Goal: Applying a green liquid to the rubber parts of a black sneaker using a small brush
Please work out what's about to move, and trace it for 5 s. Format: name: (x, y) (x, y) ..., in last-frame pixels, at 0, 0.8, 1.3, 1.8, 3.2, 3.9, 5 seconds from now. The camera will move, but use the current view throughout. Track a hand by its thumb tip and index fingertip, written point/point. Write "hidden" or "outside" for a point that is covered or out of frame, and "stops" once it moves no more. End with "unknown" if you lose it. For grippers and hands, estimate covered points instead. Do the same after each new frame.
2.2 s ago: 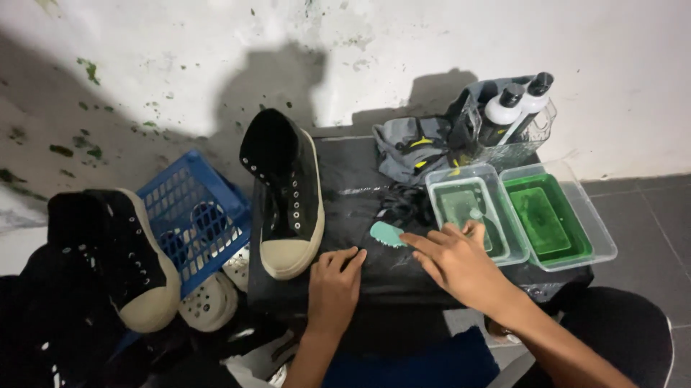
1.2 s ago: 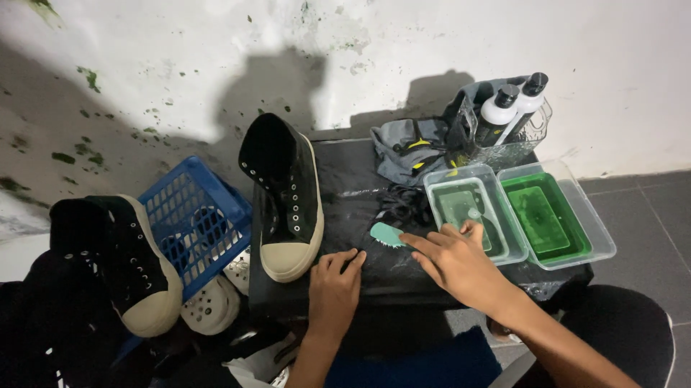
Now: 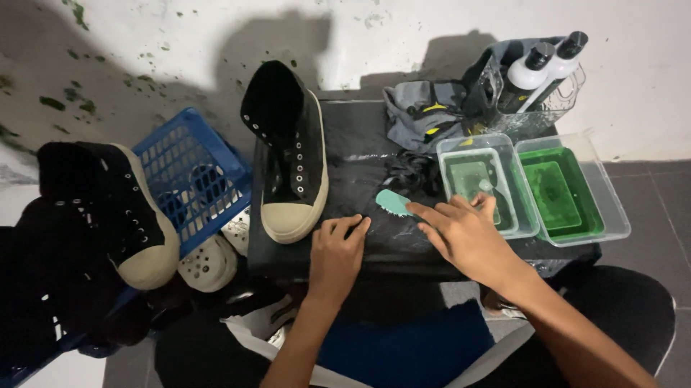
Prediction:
right hand: (415, 226)/(413, 215) (420, 229)/(405, 214) (426, 222)/(412, 202) (428, 220)/(415, 205) (421, 226)/(407, 207) (419, 227)/(412, 204) (430, 217)/(421, 196)

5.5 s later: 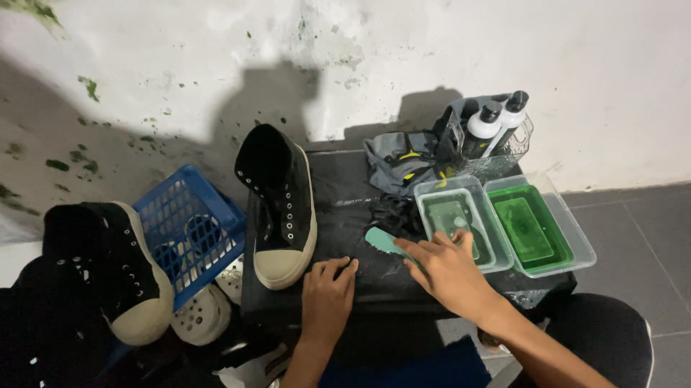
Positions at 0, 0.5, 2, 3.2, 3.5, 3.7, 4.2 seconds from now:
right hand: (407, 262)/(398, 243) (407, 265)/(397, 244) (403, 264)/(388, 247) (404, 249)/(393, 231) (400, 260)/(385, 239) (399, 257)/(386, 238) (393, 263)/(382, 243)

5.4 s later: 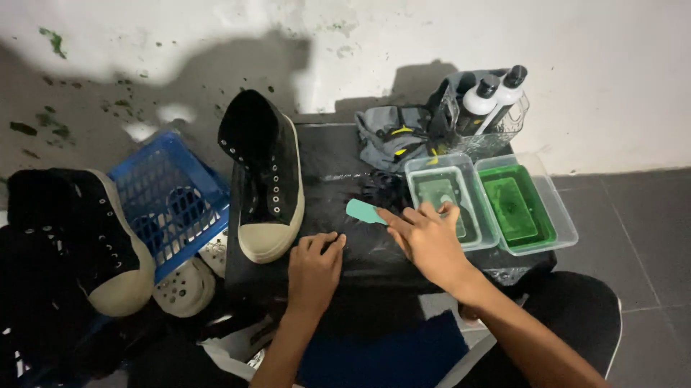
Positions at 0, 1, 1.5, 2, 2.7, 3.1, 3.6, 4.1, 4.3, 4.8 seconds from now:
left hand: (339, 247)/(343, 240) (340, 246)/(344, 239) (340, 246)/(344, 238) (352, 222)/(346, 207) (357, 225)/(347, 210) (355, 226)/(347, 212) stops
right hand: (388, 227)/(378, 213) (381, 240)/(373, 229) (387, 228)/(380, 215) (383, 225)/(373, 208) (383, 231)/(369, 210) (377, 235)/(366, 215) (392, 219)/(380, 204) (387, 225)/(378, 215) (387, 224)/(377, 210) (384, 228)/(372, 215)

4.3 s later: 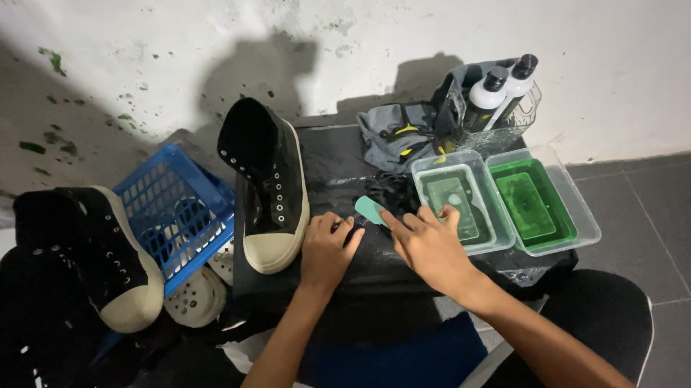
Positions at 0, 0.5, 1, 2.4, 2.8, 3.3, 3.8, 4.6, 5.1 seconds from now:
left hand: (360, 229)/(350, 221) (361, 229)/(350, 221) (360, 228)/(349, 222) (359, 230)/(350, 222) (350, 232)/(347, 228) (345, 235)/(343, 237) (342, 239)/(336, 252) (336, 237)/(341, 230) (348, 255)/(335, 246)

